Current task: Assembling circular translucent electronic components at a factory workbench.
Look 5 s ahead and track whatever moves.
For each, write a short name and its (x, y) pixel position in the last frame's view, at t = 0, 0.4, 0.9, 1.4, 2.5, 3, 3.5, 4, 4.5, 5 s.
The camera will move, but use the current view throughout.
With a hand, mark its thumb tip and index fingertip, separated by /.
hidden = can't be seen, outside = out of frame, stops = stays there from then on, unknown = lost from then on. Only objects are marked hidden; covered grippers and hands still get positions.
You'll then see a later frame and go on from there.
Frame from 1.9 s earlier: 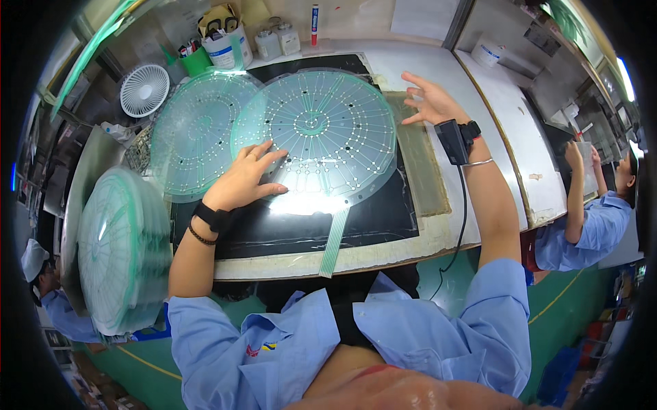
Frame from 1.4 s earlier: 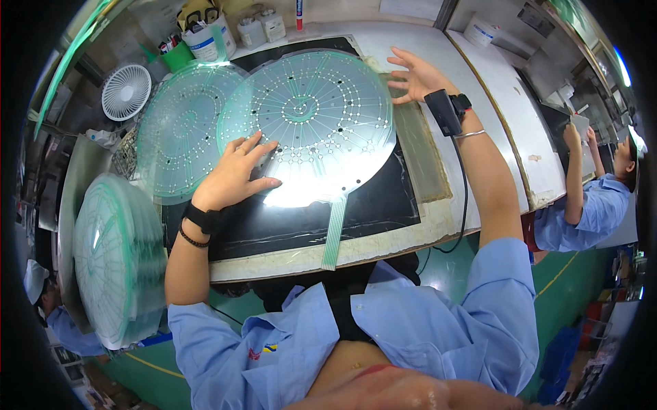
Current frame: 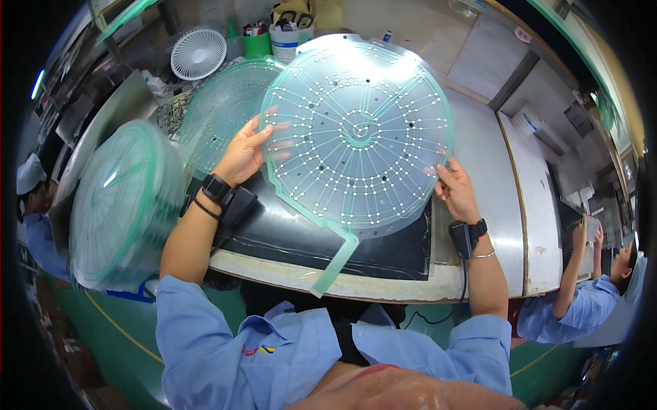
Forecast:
right hand: (441, 165)/(436, 150) (439, 177)/(442, 149) (438, 181)/(445, 149) (450, 172)/(444, 149) (433, 176)/(434, 151) (435, 178)/(439, 152) stops

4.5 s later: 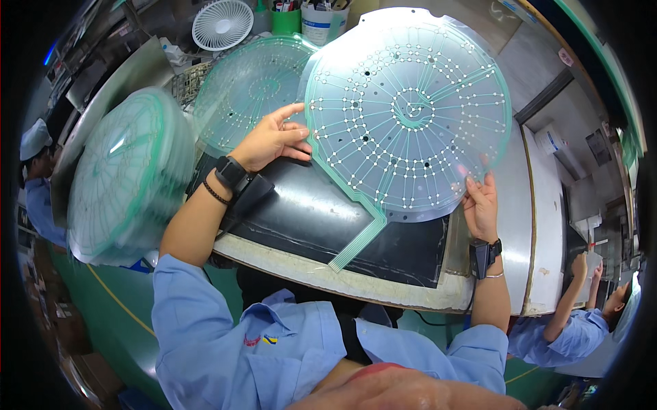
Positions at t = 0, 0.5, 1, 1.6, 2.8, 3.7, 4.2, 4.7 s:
round translucent circuit sheet with silver dots and ribbon tail: (410, 113) (408, 118) (402, 120) (399, 130) (134, 142) (116, 155) stops
round translucent circuit sheet with green traces: (257, 92) (257, 92) (257, 92) (257, 92) (257, 92) (257, 92) (285, 121) (286, 117)
left hand: (305, 132)/(308, 109) (307, 130)/(310, 108) (305, 127)/(305, 109) (303, 123)/(305, 109) (70, 171)/(73, 171) (261, 204)/(266, 163) (302, 221)/(313, 183) (294, 234)/(299, 187)
right hand: (472, 178)/(479, 155) (471, 179)/(479, 155) (471, 180)/(478, 155) (468, 182)/(469, 159) (441, 194)/(433, 173) (355, 306)/(347, 291) (328, 253)/(329, 234) unknown

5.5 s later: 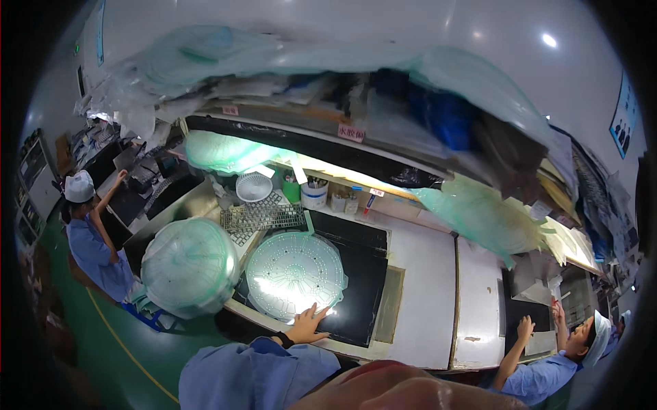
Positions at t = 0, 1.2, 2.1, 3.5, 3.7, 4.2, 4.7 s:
round translucent circuit sheet with green traces: (295, 275) (280, 294) stops
clear round films with green rims and tails: (474, 87) (474, 87) (474, 87) (474, 87) (474, 87) (474, 87) (506, 71)
clear round films with green traces and tails: (210, 53) (216, 53) (229, 37) (256, 47) (227, 47) (221, 52) (231, 50)
left hand: (327, 337)/(328, 310) (202, 54)/(198, 50) (194, 15)/(208, 21) outside/(198, 3) outside (178, 8)/(164, 12) outside

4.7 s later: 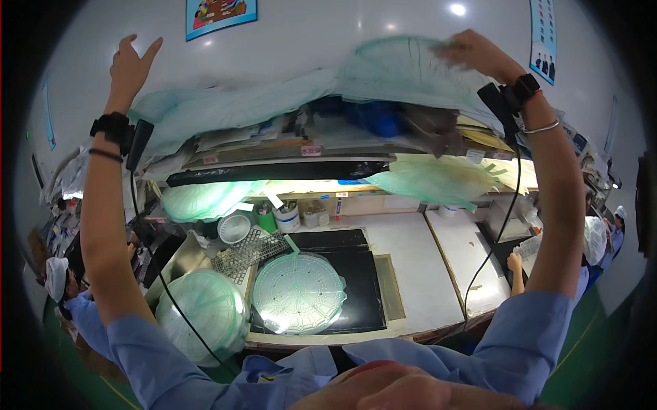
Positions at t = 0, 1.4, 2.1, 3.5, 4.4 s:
clear round films with green rims and tails: (406, 72) (359, 249) (378, 185) hidden hidden
clear round films with green traces and tails: (195, 108) (195, 108) (195, 108) (195, 108) (286, 133)
left hand: (156, 43)/(131, 38) (279, 294)/(266, 273) (261, 253)/(246, 222) (165, 149)/(156, 143) (169, 127)/(172, 133)
right hand: (445, 65)/(438, 58) (454, 208)/(455, 203) (490, 210)/(492, 191) (285, 128)/(265, 117) (151, 120)/(156, 97)

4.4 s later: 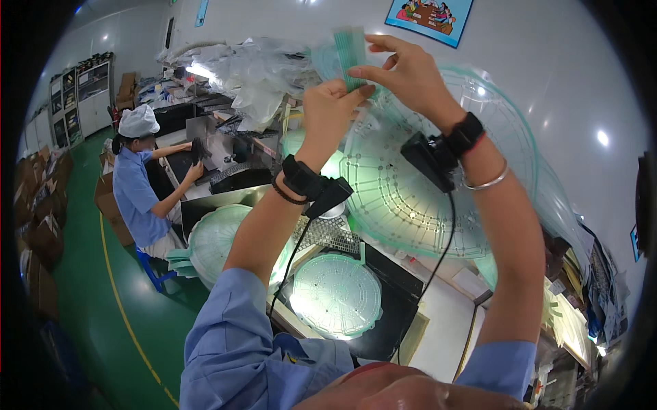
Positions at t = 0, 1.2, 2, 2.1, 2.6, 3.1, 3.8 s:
clear round films with green traces and tails: (436, 164) (389, 183) (534, 81) (518, 94) (281, 163) (344, 275) (384, 331)
left hand: (367, 87)/(363, 94) (343, 86)/(352, 89) (312, 42)/(316, 39) (280, 44)/(286, 33) (204, 240)/(196, 225) (333, 236)/(327, 225) (391, 287)/(383, 287)
right hand: (363, 69)/(373, 54) (419, 143)/(421, 121) (571, 122)/(579, 126) (547, 121)/(560, 121) (424, 75)/(416, 84) (344, 211)/(340, 205) (428, 349)/(427, 344)

